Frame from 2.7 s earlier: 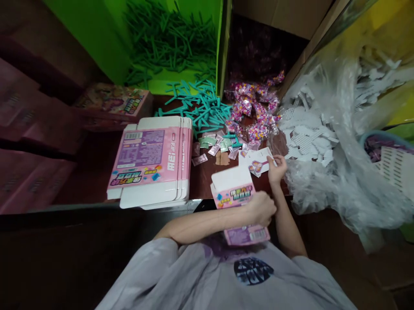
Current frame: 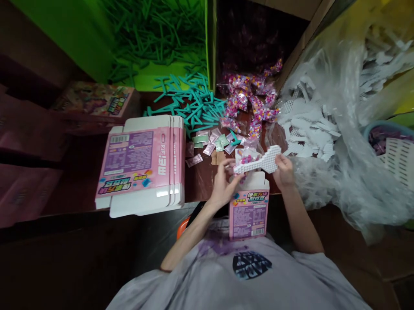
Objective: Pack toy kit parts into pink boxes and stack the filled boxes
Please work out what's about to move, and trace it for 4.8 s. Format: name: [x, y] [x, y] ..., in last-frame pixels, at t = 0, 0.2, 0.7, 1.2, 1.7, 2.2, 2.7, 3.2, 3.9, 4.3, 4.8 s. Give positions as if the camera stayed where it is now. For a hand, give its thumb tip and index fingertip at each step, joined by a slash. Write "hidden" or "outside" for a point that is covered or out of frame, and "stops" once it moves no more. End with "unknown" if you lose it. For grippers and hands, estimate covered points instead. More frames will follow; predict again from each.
pink toy kit box: [249, 212] [249, 212] [249, 218] [247, 221] [249, 218] [260, 210] [241, 215] [240, 212] stops
white plastic pegboard: [260, 162] [269, 167] [250, 185] [247, 194] [251, 193] [254, 191] [249, 191] [247, 187] [250, 183] [235, 190] [270, 162]
bag of colorful beads: [242, 161] [236, 171] [240, 191] [241, 194] [242, 197] [240, 197] [239, 198] hidden hidden hidden [233, 193]
left hand: [242, 175]/[235, 162] [232, 170]/[233, 160] [240, 186]/[240, 189] [237, 188]/[237, 198] [238, 197]/[239, 200] [245, 202]/[245, 210] [238, 184]/[235, 199] [227, 184]/[236, 183] [234, 191]/[227, 203] [225, 192]/[228, 186] [235, 191]/[228, 191]
right hand: [278, 154]/[272, 153] [280, 157]/[278, 156] [251, 181]/[255, 179] [255, 199]/[254, 201] [255, 188]/[254, 191] [254, 187]/[255, 188] [250, 189]/[249, 184] [245, 186]/[243, 179] [252, 181]/[249, 173] [240, 192]/[235, 188] [282, 162]/[287, 152]

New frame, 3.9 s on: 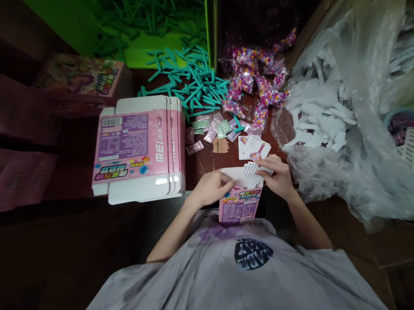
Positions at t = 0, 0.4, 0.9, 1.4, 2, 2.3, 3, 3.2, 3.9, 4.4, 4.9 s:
pink toy kit box: [240, 202] [239, 202] [240, 202] [241, 203] [240, 202] [239, 202] [239, 203] [240, 203] [240, 202] [238, 208] [236, 212]
white plastic pegboard: [254, 173] [237, 180] [277, 151] [264, 165] [259, 158] [246, 173] [251, 173] [261, 172] hidden hidden hidden
bag of colorful beads: hidden hidden [236, 183] [236, 184] [218, 156] [221, 160] [226, 164] [235, 168] [241, 179] hidden hidden
left hand: [236, 180]/[228, 192] [226, 181]/[230, 175] [237, 180]/[230, 179] [235, 183]/[235, 184] [202, 152]/[204, 154] [207, 153]/[210, 155] [215, 157]/[220, 159] [230, 160]/[234, 161] [241, 172]/[241, 173] [232, 184]/[233, 169] [231, 186]/[233, 184]
right hand: [255, 170]/[252, 163] [242, 181]/[237, 177] [291, 152]/[297, 140] [268, 168]/[277, 158] [258, 171]/[263, 162] [240, 181]/[245, 174] [256, 168]/[259, 160] [261, 171]/[261, 163] [254, 178]/[254, 182] [259, 185]/[249, 175] [253, 187]/[249, 186]

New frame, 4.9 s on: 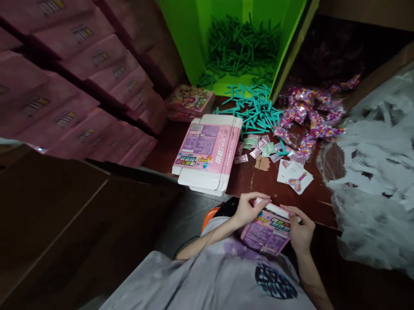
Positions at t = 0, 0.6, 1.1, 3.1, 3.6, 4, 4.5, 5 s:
pink toy kit box: [267, 230] [266, 234] [277, 213] [192, 102] [180, 101] [176, 108] [171, 118] [160, 110]
pink toy kit box: [201, 151] [201, 151] [201, 151] [201, 151] [206, 151] [214, 152] [220, 163] [224, 159]
stack of filled pink boxes: [190, 103] [190, 103] [190, 103] [197, 116] [184, 115] [182, 124] [180, 138] [167, 132]
stack of flat pink cartons: [208, 153] [208, 153] [208, 153] [208, 153] [206, 156] [214, 156] [210, 168] [216, 166]
left hand: [269, 201]/[270, 201] [264, 228]/[269, 221] [245, 238]/[269, 221] [186, 118]/[173, 113] [200, 158]/[197, 139] [207, 153]/[203, 137] [188, 157]/[187, 152] [189, 120]/[192, 117]
right hand: [289, 211]/[284, 209] [285, 235]/[281, 220] [303, 199]/[302, 186] [204, 90]/[206, 92] [196, 92]/[200, 98] unknown

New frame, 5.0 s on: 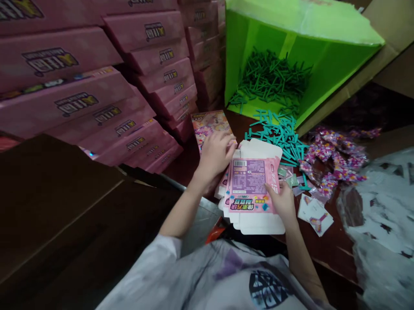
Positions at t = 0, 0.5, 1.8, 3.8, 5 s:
pink toy kit box: [211, 130] [209, 135] [202, 149] stops
pink toy kit box: [254, 185] [268, 178] [319, 274] [339, 292] [319, 269]
stack of filled pink boxes: [211, 151] [215, 156] [210, 160] stops
stack of flat pink cartons: [247, 191] [253, 177] stops
white instruction card: [320, 220] [320, 220] [320, 220] [320, 220] [326, 212]
left hand: [233, 143]/[235, 140] [231, 143]/[232, 141] [319, 247]/[311, 221] [365, 297]/[385, 307] [303, 215]/[305, 210]
right hand: [266, 186]/[271, 185] [282, 178]/[303, 172] [339, 259]/[341, 246] unknown

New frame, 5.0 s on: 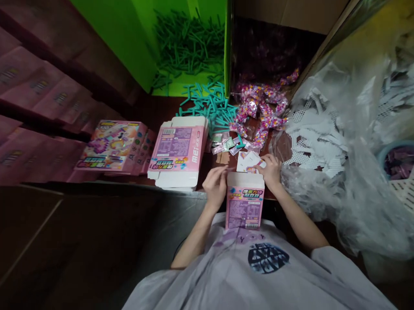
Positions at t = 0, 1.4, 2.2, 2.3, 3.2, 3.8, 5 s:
teal plastic tool: hidden hidden [265, 174] [260, 171] [244, 164] hidden hidden
bag of colorful beads: [261, 138] [262, 129] [305, 151] [320, 154] [282, 166] [259, 173] hidden
left hand: [224, 171]/[227, 166] [217, 130]/[223, 130] [255, 173]/[257, 171] [255, 168]/[257, 166] [228, 161]/[232, 162] [242, 187]/[244, 167] [243, 188]/[243, 192]
right hand: [258, 161]/[259, 159] [266, 126]/[267, 114] [291, 155]/[304, 140] [309, 159]/[327, 145] unknown

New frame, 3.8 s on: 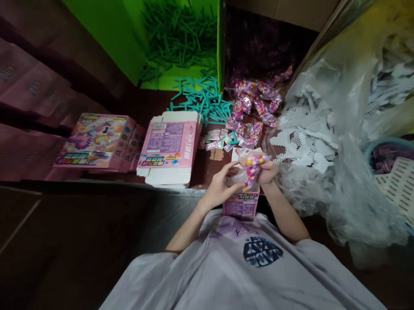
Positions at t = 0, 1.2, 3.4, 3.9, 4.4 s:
pink toy kit box: [241, 201] [242, 200] [69, 130] [72, 137] [72, 137]
left hand: [236, 183]/[238, 163] [237, 185]/[237, 189] [66, 165]/[53, 167] [152, 175]/[147, 168] [175, 166]/[151, 153]
right hand: [262, 160]/[246, 157] [261, 184]/[259, 176] [235, 185]/[233, 178] [183, 176]/[195, 175] [183, 167]/[185, 155]

